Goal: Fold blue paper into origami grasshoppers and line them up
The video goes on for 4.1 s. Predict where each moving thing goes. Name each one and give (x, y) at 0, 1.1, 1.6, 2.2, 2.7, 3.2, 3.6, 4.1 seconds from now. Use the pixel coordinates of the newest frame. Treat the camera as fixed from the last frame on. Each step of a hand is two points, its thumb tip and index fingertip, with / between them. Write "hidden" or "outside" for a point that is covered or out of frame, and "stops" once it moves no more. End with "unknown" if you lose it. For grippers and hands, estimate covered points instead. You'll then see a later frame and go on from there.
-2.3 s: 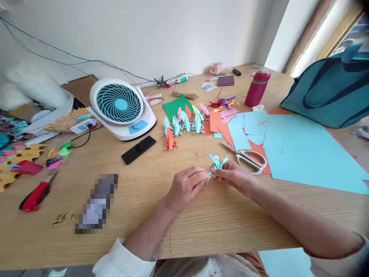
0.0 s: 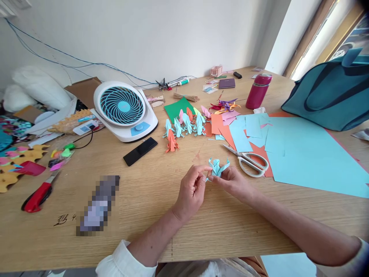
light blue origami grasshopper: (217, 168) (219, 166) (216, 166) (202, 164) (203, 163) (201, 163) (201, 163) (196, 156)
left hand: (204, 177)/(211, 172) (206, 170)/(200, 165) (206, 172)/(206, 172) (204, 171)/(206, 175) (197, 165)/(203, 169) (190, 169)/(194, 168) (194, 174)/(195, 174) (187, 168)/(189, 169)
right hand: (207, 179)/(216, 183) (208, 175)/(210, 177) (208, 174)/(210, 173) (212, 178)/(203, 162) (210, 169)/(209, 173) (220, 165)/(214, 164) (217, 172)/(212, 171) (214, 169)/(210, 171)

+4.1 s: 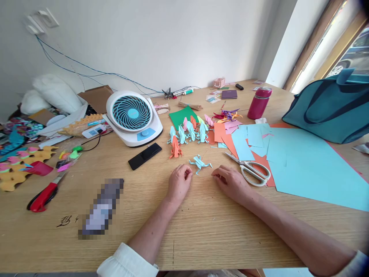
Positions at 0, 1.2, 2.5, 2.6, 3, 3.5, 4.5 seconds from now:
left hand: (190, 174)/(192, 175) (186, 169)/(188, 164) (196, 163)/(193, 164) (197, 164)/(195, 161) (196, 166)/(195, 166) (197, 163)/(195, 157) (194, 163)/(193, 150)
right hand: (217, 177)/(213, 178) (208, 165)/(204, 159) (196, 168)/(200, 168) (196, 167)/(199, 168) (197, 168)/(199, 169) stops

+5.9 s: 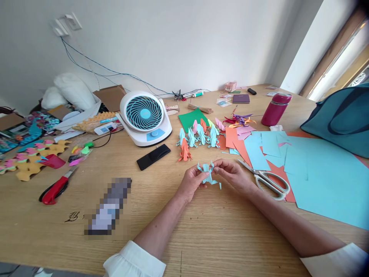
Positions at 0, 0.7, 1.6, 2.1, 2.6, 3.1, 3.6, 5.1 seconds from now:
left hand: (212, 172)/(211, 170) (212, 174)/(208, 175) (205, 166)/(202, 173) (203, 165)/(200, 174) (203, 161)/(201, 168) (198, 160)/(195, 170) (215, 186)/(210, 196) (202, 176)/(201, 176)
right hand: (214, 169)/(212, 170) (212, 169)/(215, 172) (212, 167)/(214, 171) (212, 165)/(216, 171) (212, 161)/(215, 166) (218, 159)/(216, 161) (221, 180)/(228, 189) (218, 174)/(216, 174)

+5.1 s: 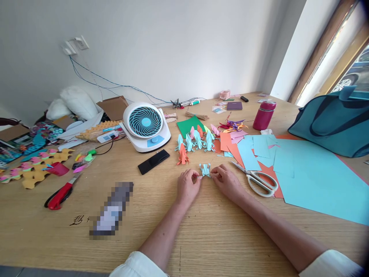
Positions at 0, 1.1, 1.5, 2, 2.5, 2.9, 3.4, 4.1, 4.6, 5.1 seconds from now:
light blue origami grasshopper: (205, 171) (204, 168) (204, 168) (210, 172) (211, 173) (208, 177) (205, 181) stops
left hand: (199, 178)/(198, 178) (199, 176)/(199, 176) (198, 176)/(199, 175) (202, 179)/(204, 179) (204, 181)/(205, 180) (209, 175)/(203, 166) (211, 179)/(206, 180) (212, 182)/(210, 181) (209, 181)/(209, 181) (208, 183)/(210, 183)
right hand: (213, 176)/(211, 176) (214, 180)/(209, 181) (212, 177)/(210, 179) (216, 168)/(216, 170) (217, 169)/(219, 167) (213, 174)/(215, 172) (212, 177)/(208, 175) (214, 178)/(213, 180) (212, 179)/(210, 180) (212, 181)/(214, 185)

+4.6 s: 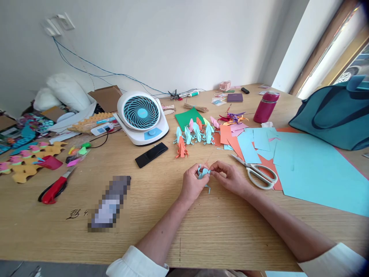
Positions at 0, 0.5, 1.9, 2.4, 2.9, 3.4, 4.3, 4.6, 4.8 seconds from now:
left hand: (209, 174)/(209, 174) (208, 176)/(209, 176) (207, 170)/(206, 171) (204, 169)/(203, 172) (204, 169)/(202, 171) (205, 166)/(199, 164) (199, 171)/(201, 172) (207, 178)/(202, 179) (204, 176)/(203, 177)
right hand: (212, 172)/(210, 173) (212, 174)/(214, 178) (211, 169)/(214, 171) (214, 170)/(212, 164) (214, 170)/(211, 163) (214, 165)/(214, 160) (221, 168)/(220, 167) (213, 177)/(214, 173) (214, 177)/(213, 173)

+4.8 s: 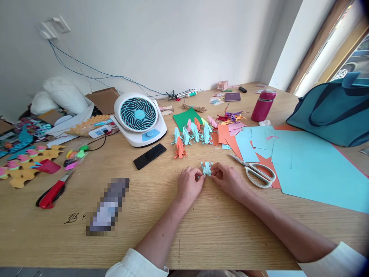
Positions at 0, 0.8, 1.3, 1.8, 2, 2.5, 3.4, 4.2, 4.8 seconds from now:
light blue origami grasshopper: (206, 169) (207, 165) (207, 165) (207, 164) (207, 164) (207, 163) (204, 162) (202, 159) (204, 158)
left hand: (203, 176)/(202, 177) (195, 167)/(196, 170) (197, 171)/(197, 171) (199, 174)/(200, 172) (200, 174)/(204, 170) (200, 173)/(202, 173) (201, 173)/(204, 171) (201, 168)/(201, 168) (199, 165)/(202, 164)
right hand: (212, 177)/(211, 173) (237, 155)/(235, 155) (216, 171)/(215, 171) (218, 173)/(215, 170) (218, 173)/(214, 169) (217, 172)/(212, 169) (218, 170)/(213, 168) (209, 164)/(212, 165) (213, 163)/(211, 164)

